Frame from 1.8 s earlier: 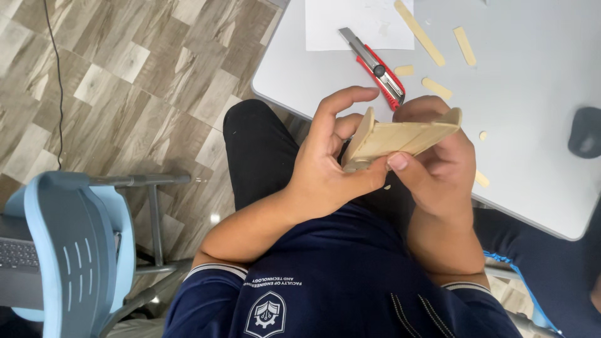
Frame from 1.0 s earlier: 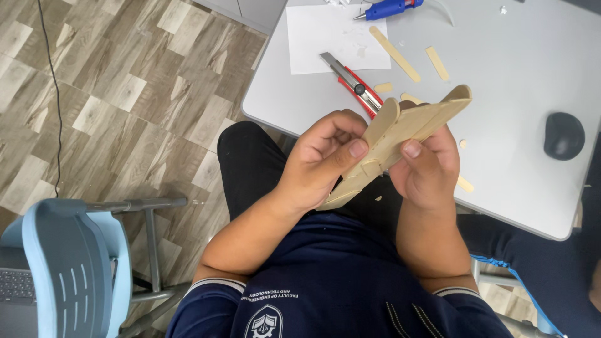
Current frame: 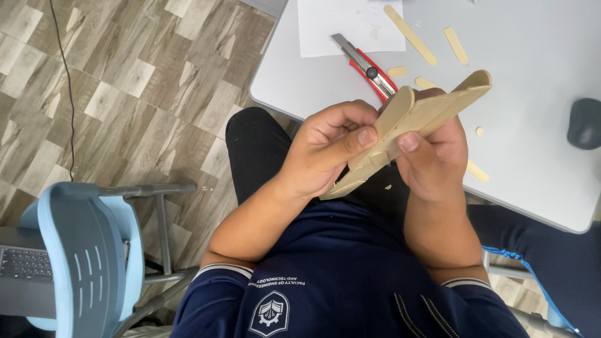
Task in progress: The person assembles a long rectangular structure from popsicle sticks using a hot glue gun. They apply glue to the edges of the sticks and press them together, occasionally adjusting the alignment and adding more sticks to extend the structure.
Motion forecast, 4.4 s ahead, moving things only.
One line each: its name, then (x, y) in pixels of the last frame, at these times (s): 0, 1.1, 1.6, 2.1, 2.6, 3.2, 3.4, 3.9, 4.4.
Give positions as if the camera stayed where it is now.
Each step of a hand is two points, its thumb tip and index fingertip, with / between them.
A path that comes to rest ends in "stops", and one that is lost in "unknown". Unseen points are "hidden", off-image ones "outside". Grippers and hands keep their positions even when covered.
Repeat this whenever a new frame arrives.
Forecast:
long popsicle stick structure: (396, 137) (386, 136) (387, 135) (404, 122) (401, 130) (401, 132) (401, 130) (397, 132) (382, 139)
left hand: (370, 134)/(377, 131) (366, 114)/(378, 115) (369, 112)/(380, 103) (365, 136)/(377, 122) (361, 146)/(373, 134) (362, 151)/(373, 140) (362, 148)/(373, 141) (359, 148)/(373, 139) (364, 99)/(374, 98)
right hand: (406, 136)/(406, 114) (393, 136)/(394, 121) (401, 128)/(401, 97) (424, 110)/(423, 79) (419, 122)/(412, 87) (417, 126)/(411, 93) (417, 125)/(412, 91) (411, 126)/(408, 96) (388, 136)/(386, 98)

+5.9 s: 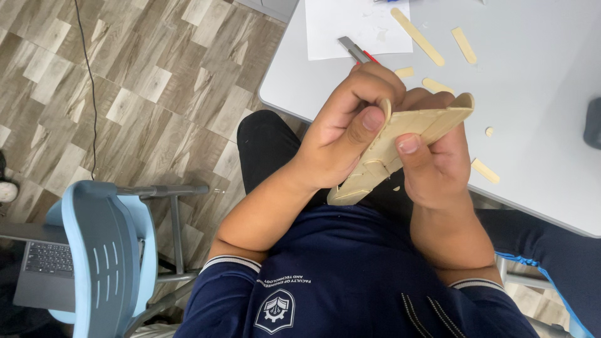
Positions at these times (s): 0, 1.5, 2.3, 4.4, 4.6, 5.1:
long popsicle stick structure: (390, 148) (402, 124) (379, 120) (255, 45) (254, 27) outside
left hand: (378, 118)/(385, 121) (369, 121)/(400, 98) (349, 96)/(378, 103) (296, 49)/outside (296, 17)/outside outside
right hand: (403, 139)/(407, 130) (470, 71)/(476, 28) (448, 63)/(452, 40) unknown

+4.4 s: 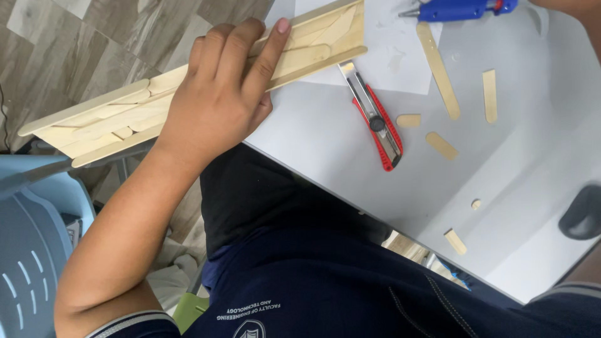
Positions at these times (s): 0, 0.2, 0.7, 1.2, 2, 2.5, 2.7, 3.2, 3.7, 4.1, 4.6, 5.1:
long popsicle stick structure: (188, 89) (186, 61) (224, 23) (218, 16) (213, 21) (210, 18) (207, 17) (195, 14) (241, 39) (182, 119) (176, 156) (224, 163)
blue hot glue gun: hidden hidden (467, 20) (448, 17) (459, 25) (474, 21) (477, 17) (500, 0) outside outside (487, 6) (462, 55)
left hand: (254, 84)/(281, 25) (257, 39)/outside outside outside outside outside outside outside (246, 91)/outside (198, 157)/(161, 85) (197, 185)/(143, 119) (210, 166)/(178, 125)

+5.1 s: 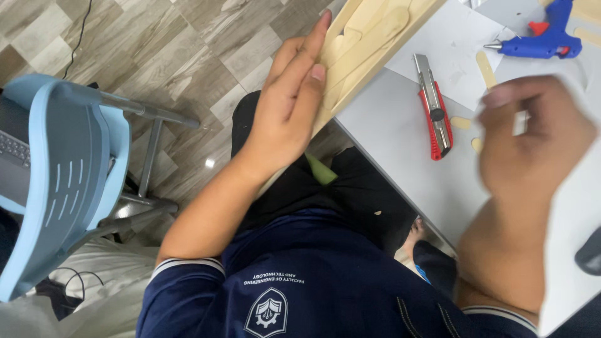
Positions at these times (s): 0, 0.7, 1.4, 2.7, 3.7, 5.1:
long popsicle stick structure: (338, 75) (357, 132) (360, 135) (329, 135) (309, 142) (410, 164)
left hand: (323, 78)/(322, 29) (355, 139)/(354, 117) (357, 151)/(358, 140) (324, 132)/(324, 57) (288, 161)/(315, 94) (342, 142)/(382, 103)
right hand: (492, 84)/(502, 84) (376, 144)/(385, 137) (372, 154)/(380, 144) (330, 181)/(348, 144) (315, 197)/(341, 158) (416, 162)/(429, 153)

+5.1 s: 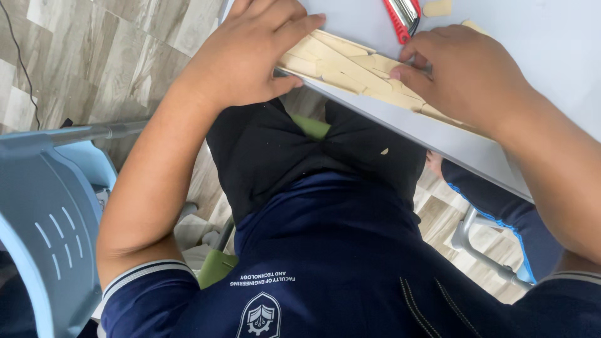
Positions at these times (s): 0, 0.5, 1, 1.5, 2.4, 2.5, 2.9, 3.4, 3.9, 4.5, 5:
long popsicle stick structure: (385, 80) (378, 79) (358, 66) (368, 66) (371, 69) (368, 68) (364, 63) (365, 62) (375, 74) (366, 74) (384, 75)
left hand: (298, 84)/(322, 16) (280, 72)/(320, 2) (265, 70)/(258, 37) (280, 76)/(288, 63) (288, 80)/(293, 58) (289, 81)/(294, 59) (289, 84)/(294, 59) (288, 81)/(294, 58) (287, 82)/(294, 57) (286, 84)/(293, 60) (296, 82)/(301, 61)
right hand: (393, 74)/(407, 56) (335, 83)/(330, 18) (343, 62)/(342, 37) (336, 31)/(333, 30) (340, 29)/(338, 26) (342, 30)/(339, 28) (343, 27)/(338, 30) (339, 26)/(338, 30) (319, 25)/(314, 17) (314, 25)/(312, 23) (345, 33)/(343, 27)

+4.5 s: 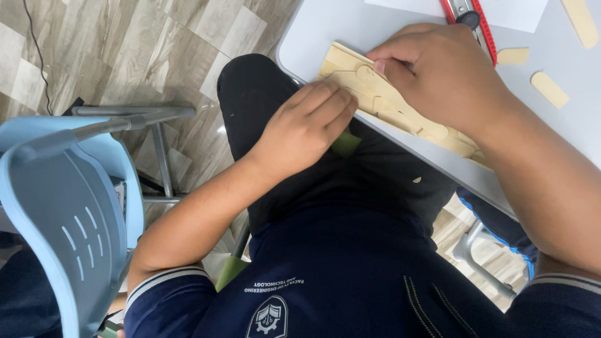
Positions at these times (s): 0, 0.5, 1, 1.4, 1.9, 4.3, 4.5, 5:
long popsicle stick structure: (427, 122) (445, 124) (438, 122) (438, 122) (438, 124) outside outside outside
left hand: (340, 120)/(352, 97) (350, 118)/(360, 99) (349, 119)/(359, 103) (349, 120)/(360, 102) (323, 105)/(336, 81) outside outside outside
right hand: (378, 62)/(375, 58) (407, 72)/(405, 64) (405, 74)/(404, 72) (408, 75)/(405, 71) (366, 55)/(369, 45) unknown

